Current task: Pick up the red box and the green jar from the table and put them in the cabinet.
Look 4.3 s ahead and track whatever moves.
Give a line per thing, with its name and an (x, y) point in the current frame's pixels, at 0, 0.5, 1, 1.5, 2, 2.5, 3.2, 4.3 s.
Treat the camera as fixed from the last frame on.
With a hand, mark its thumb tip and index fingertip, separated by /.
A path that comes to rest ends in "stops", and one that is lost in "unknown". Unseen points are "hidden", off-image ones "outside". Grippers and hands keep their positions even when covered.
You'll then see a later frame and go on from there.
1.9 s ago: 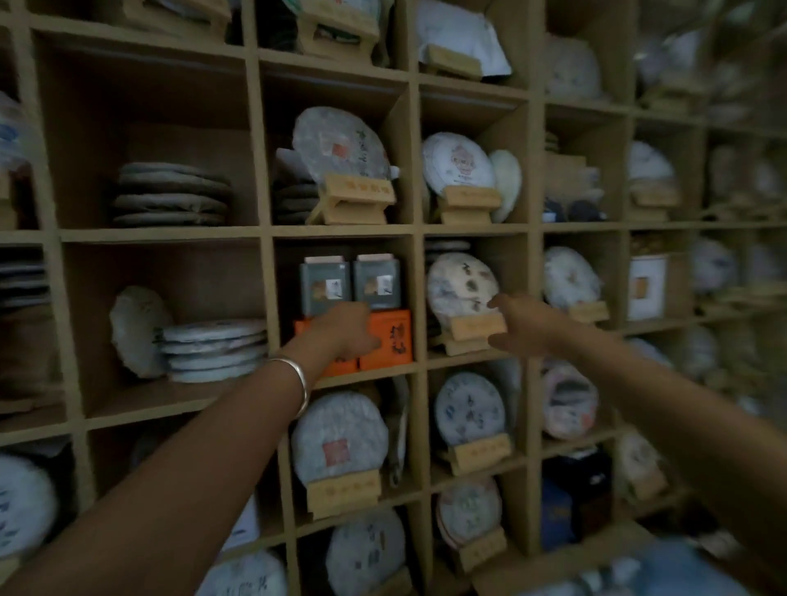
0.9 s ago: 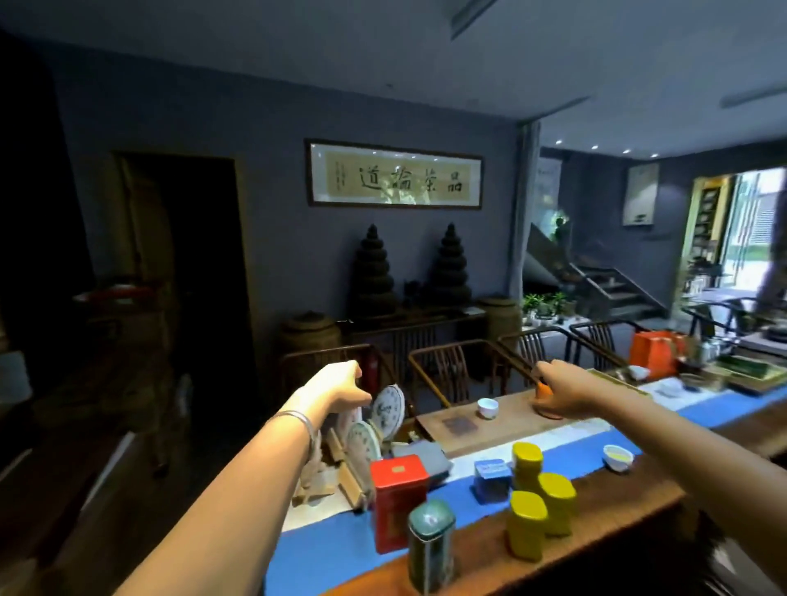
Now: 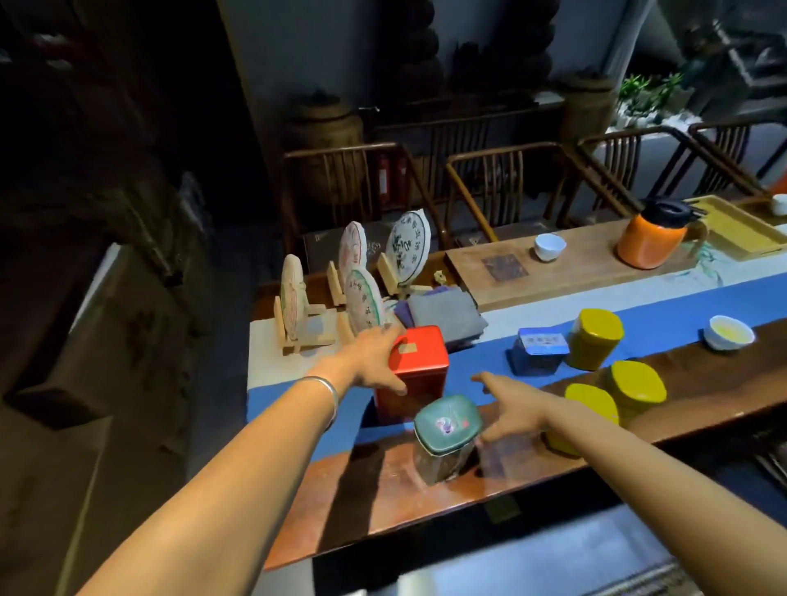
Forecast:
red tea tin box: (413, 371) (413, 373) (388, 395) (47, 591) hidden hidden hidden hidden
green tea jar: (445, 439) (440, 436) (440, 436) (229, 471) hidden hidden hidden hidden
left hand: (407, 389)/(400, 334) (406, 388)/(405, 324) (385, 400)/(376, 337) outside unknown
right hand: (472, 441)/(471, 374) (450, 455)/(447, 406) (447, 454)/(443, 402) (220, 498)/(201, 413) unknown

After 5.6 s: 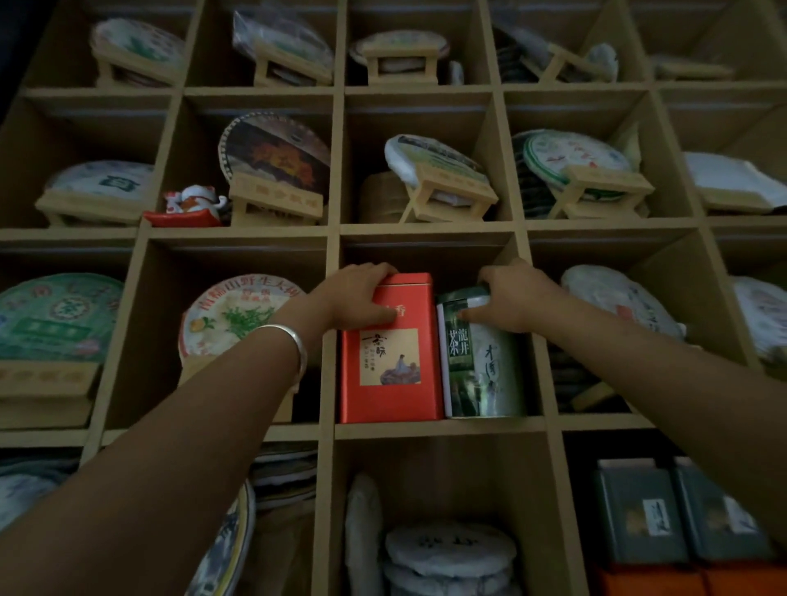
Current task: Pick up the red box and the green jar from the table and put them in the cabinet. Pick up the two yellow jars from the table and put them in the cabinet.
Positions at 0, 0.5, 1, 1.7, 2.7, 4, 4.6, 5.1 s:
red tea tin box: (390, 350) (390, 351) (392, 351) (404, 351) (403, 350) (409, 344) stops
left hand: (398, 312)/(395, 268) (400, 314)/(396, 267) (402, 319)/(397, 268) (411, 318)/(406, 269) (406, 320)/(405, 270) (437, 308)/(432, 267) unknown
right hand: (457, 310)/(483, 290) (469, 316)/(480, 286) (478, 330)/(469, 291) (479, 331)/(469, 290) (482, 330)/(471, 289) (577, 329)/(584, 305) unknown

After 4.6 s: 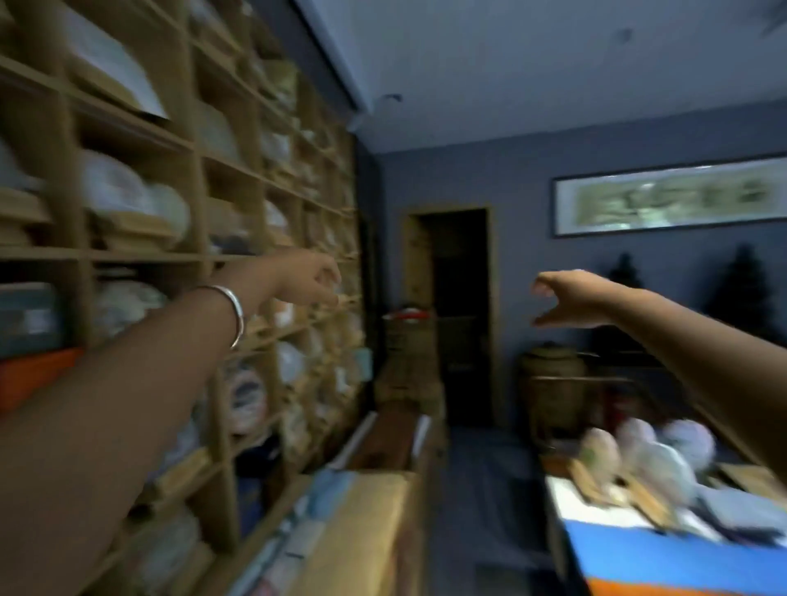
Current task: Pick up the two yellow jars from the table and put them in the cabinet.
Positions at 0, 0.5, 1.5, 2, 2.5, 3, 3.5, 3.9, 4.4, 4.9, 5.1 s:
yellow tea jar: hidden outside outside outside outside outside (706, 530) outside outside outside outside
yellow tea jar: hidden outside outside outside outside outside (752, 513) (556, 525) outside outside outside
left hand: (338, 305)/(337, 285) outside/(774, 436) outside outside outside outside (741, 532)/(688, 501) outside/(493, 548) outside outside outside
right hand: (530, 325)/(533, 293) outside outside outside outside outside (782, 511)/(743, 483) (585, 528)/(517, 458) outside/(180, 574) outside outside

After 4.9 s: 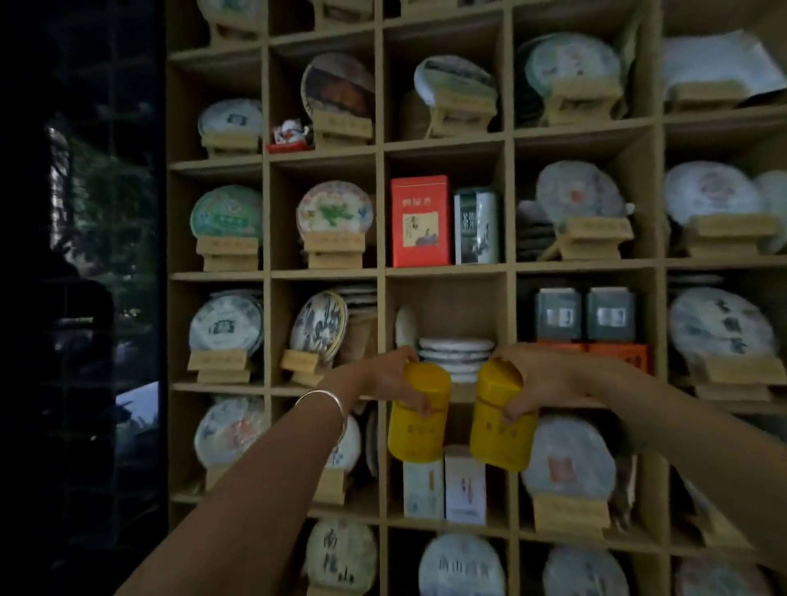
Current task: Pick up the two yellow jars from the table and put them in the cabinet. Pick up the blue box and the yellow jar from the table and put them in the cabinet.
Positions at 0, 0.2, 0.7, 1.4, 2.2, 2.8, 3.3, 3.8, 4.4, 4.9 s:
yellow tea jar: (419, 413) (421, 366) (423, 360) (410, 363) (406, 361) (406, 362) (402, 365) hidden hidden hidden
yellow tea jar: (504, 414) (488, 367) (465, 360) (446, 361) (443, 359) (442, 359) (438, 360) hidden hidden hidden
left hand: (434, 413)/(422, 361) (433, 364)/(416, 327) (431, 356)/(410, 320) (415, 357)/(418, 330) (418, 351)/(422, 322) (415, 358)/(419, 329) (438, 340)/(441, 312) outside unknown
right hand: (497, 419)/(487, 365) (484, 368)/(475, 331) (460, 359)/(456, 329) (449, 365)/(451, 327) (445, 364)/(448, 324) (446, 364)/(448, 330) (483, 359)/(489, 331) outside unknown

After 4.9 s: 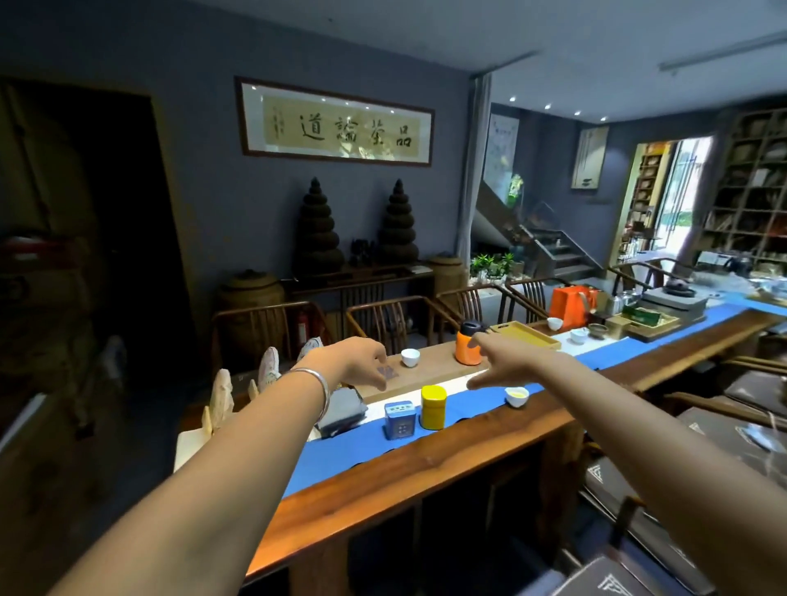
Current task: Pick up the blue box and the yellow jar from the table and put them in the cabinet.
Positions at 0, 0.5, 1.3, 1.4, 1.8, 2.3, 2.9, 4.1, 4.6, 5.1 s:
yellow tea jar: (433, 407) (433, 407) (429, 404) (430, 404) (428, 403) (363, 399) (43, 488) hidden hidden hidden
small blue tin box: (400, 419) (400, 419) (401, 414) (402, 414) (400, 410) (334, 408) outside hidden hidden hidden
left hand: (389, 387)/(387, 363) (385, 375)/(383, 361) (399, 424)/(391, 406) (400, 424)/(392, 409) (398, 418)/(390, 405) (337, 417)/(321, 403) outside unknown
right hand: (466, 384)/(470, 347) (434, 366)/(440, 346) (432, 406)/(428, 384) (432, 406)/(428, 385) (431, 403)/(432, 391) (368, 395)/(359, 382) (50, 494)/(18, 454) unknown

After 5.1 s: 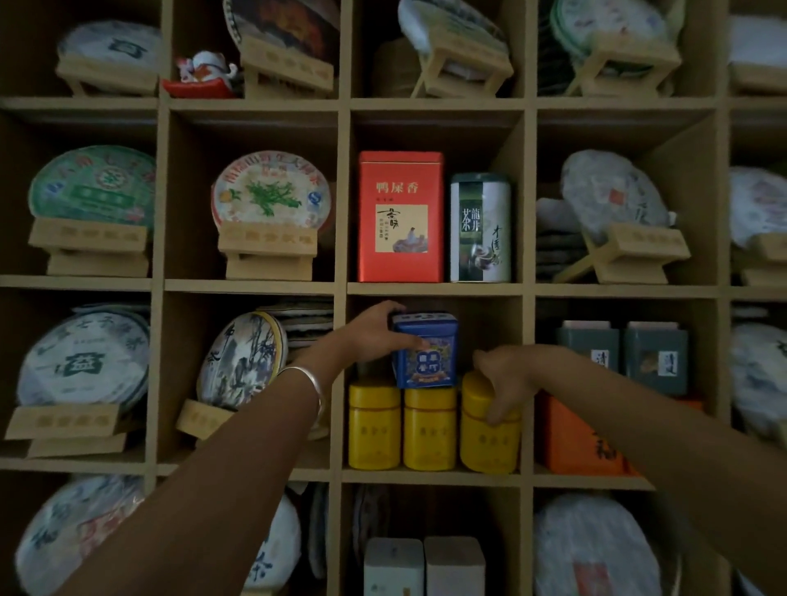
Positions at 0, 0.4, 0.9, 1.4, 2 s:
left hand: (424, 345)/(407, 310) (427, 351)/(413, 317) (431, 348)/(416, 319) (428, 342)/(418, 335) (431, 347)/(415, 332)
right hand: (484, 422)/(471, 366) (476, 421)/(473, 390) (453, 385)/(460, 358) (439, 355)/(445, 345) (442, 356)/(452, 348)

